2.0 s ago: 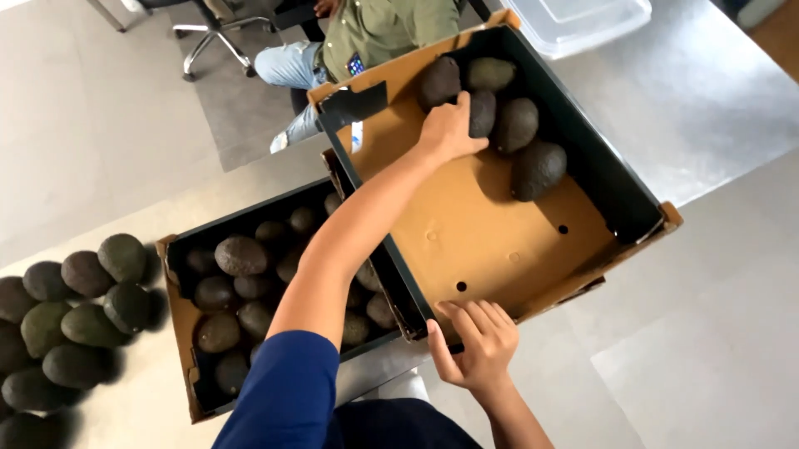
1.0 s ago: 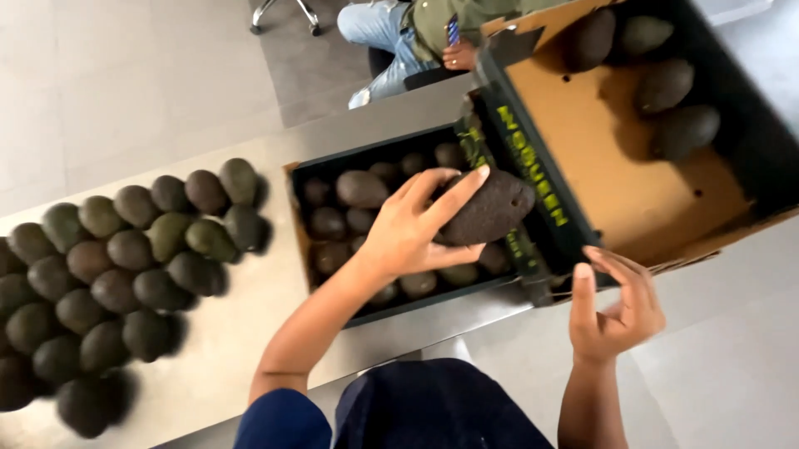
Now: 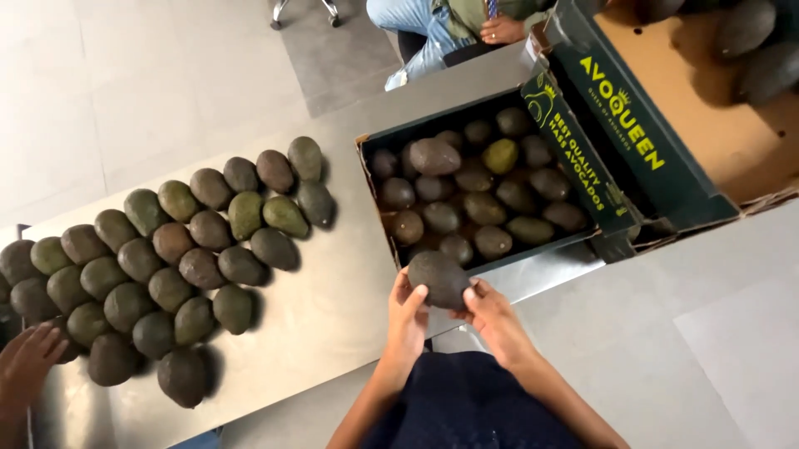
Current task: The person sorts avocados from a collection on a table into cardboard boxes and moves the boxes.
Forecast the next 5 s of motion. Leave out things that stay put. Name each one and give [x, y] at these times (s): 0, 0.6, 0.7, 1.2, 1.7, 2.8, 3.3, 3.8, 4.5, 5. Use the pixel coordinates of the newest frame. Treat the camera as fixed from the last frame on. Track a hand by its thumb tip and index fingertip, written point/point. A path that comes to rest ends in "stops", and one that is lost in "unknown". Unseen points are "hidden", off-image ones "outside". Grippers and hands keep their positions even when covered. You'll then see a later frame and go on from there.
dark avocado: [438, 279] [429, 278] [418, 282] [325, 310] [176, 351] [139, 391] hidden hidden hidden [142, 396]
dark green avocado: [770, 72] [770, 72] [770, 72] [770, 72] [770, 72] [770, 72] [770, 72] [770, 72] [770, 72] [746, 86]
left hand: [429, 290]/[421, 264] [413, 275]/[437, 269] [403, 280]/[426, 272] [318, 307]/[324, 291] [203, 346]/[163, 347] [152, 381]/[114, 383] [290, 290]/[253, 283] [414, 226]/[396, 208] [510, 206]/[490, 184] [752, 223]/[737, 188]
right hand: [474, 287]/[456, 284] [448, 303]/[450, 282] [438, 308]/[441, 287] [381, 282]/[387, 262] [369, 270]/[380, 254] [384, 269]/[392, 258] [505, 276]/[517, 258] [692, 226]/[704, 227] [793, 120]/outside [734, 89]/[787, 63]

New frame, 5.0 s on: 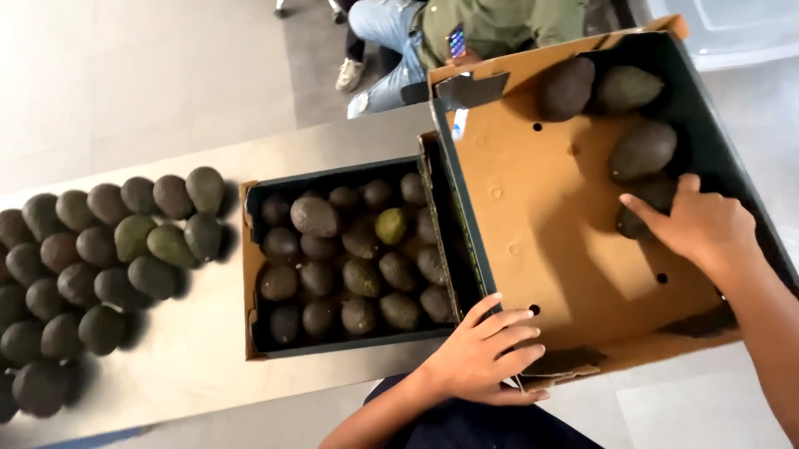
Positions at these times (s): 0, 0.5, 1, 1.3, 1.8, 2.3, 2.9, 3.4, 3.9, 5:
dark green avocado: [647, 206] [648, 201] [460, 339] [274, 361] [290, 371] [204, 335] [90, 345] [133, 322] [137, 325] [136, 331]
left hand: [543, 396]/[538, 351] [505, 403]/[515, 356] [317, 398]/[319, 350] [248, 353]/[281, 322] [288, 365]/[300, 340] [172, 331]/[207, 311] [98, 341]/[74, 332] [149, 324]/[111, 308] [163, 328]/[108, 313] [525, 401]/[535, 367]
right hand: [630, 207]/[698, 188] [633, 217]/[681, 169] [423, 364]/[498, 288] [263, 382]/[288, 318] [276, 402]/[312, 341] [258, 372]/[273, 342] [216, 347]/[229, 325] [224, 345]/[235, 325] [300, 346]/[311, 325] [606, 146]/[696, 117]

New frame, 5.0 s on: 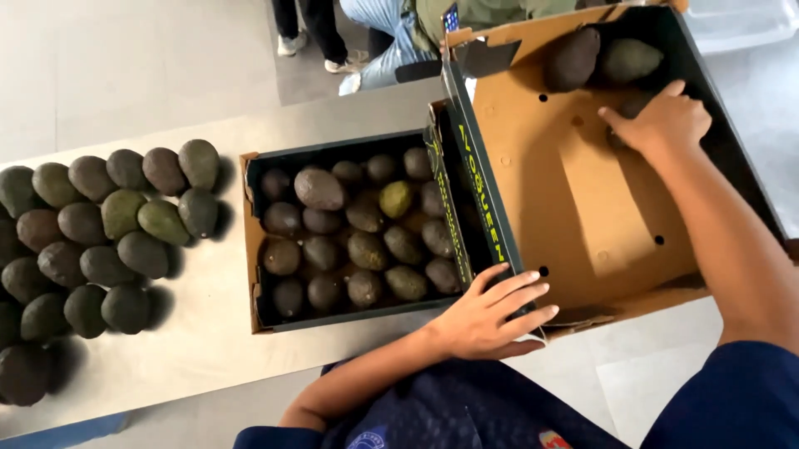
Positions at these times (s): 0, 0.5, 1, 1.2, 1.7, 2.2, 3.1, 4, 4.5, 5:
dark green-brown avocado: [634, 115] [635, 122] [485, 338] [333, 325] [234, 336] [177, 315] [170, 290] [168, 298] stops
left hand: [542, 345]/[554, 310] [511, 355]/[521, 314] [365, 354]/[383, 300] [310, 343]/[333, 296] [224, 326]/[243, 315] [157, 307]/[161, 298] [184, 290]/[134, 280] [190, 295]/[140, 283] [225, 258]/[184, 245] [423, 156]/[411, 131]
right hand: [604, 115]/[687, 87] [616, 126]/[680, 99] [482, 333]/[515, 256] [317, 355]/[338, 280] [191, 365]/[225, 307] [232, 342]/[244, 293] [274, 337]/[284, 301] [268, 328]/[282, 297] [382, 302]/[398, 287] [540, 297]/[554, 285]

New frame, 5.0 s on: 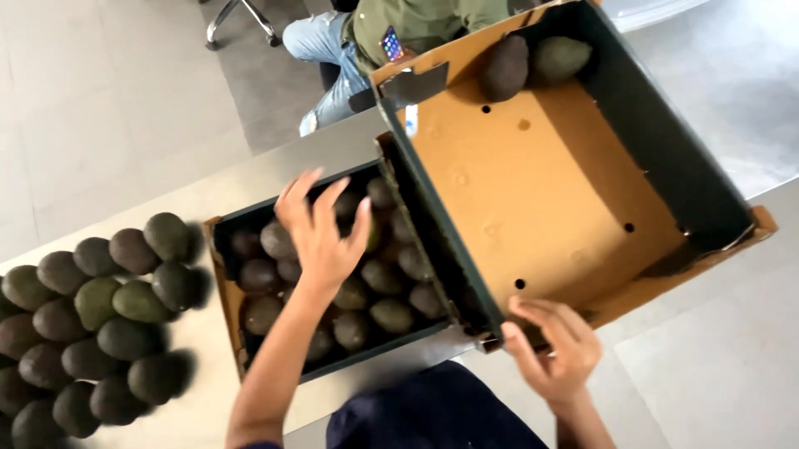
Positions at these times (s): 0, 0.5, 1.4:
purple-brown avocado: [504, 67] [508, 68] [498, 91]
left hand: [363, 199]/[342, 179] [519, 116]/[501, 55] [525, 122]/[472, 68]
right hand: [506, 319]/[518, 304] [507, 322]/[514, 319] [516, 325]/[523, 336]

